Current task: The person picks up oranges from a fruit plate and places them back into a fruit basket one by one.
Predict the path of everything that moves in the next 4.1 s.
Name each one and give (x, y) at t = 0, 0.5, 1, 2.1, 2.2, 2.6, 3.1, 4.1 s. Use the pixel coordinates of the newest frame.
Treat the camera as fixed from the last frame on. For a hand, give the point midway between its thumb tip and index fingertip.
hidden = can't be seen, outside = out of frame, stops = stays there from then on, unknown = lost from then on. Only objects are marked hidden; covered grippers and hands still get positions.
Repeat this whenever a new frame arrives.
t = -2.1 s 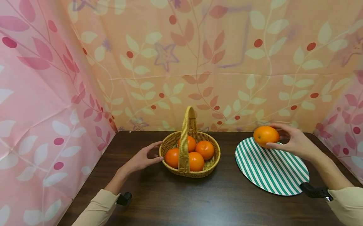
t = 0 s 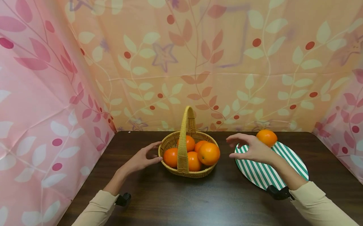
orange: (267, 138) (267, 138) (267, 138) (267, 138) (267, 138) (267, 139) (250, 131) (211, 130)
right hand: (229, 149) (259, 150) (277, 149) (270, 135) (269, 135) (267, 137) (251, 130) (212, 128)

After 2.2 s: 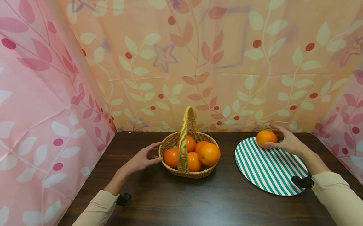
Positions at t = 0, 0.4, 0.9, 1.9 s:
orange: (267, 139) (267, 139) (250, 132) (211, 131)
right hand: (269, 136) (267, 137) (252, 130) (212, 128)

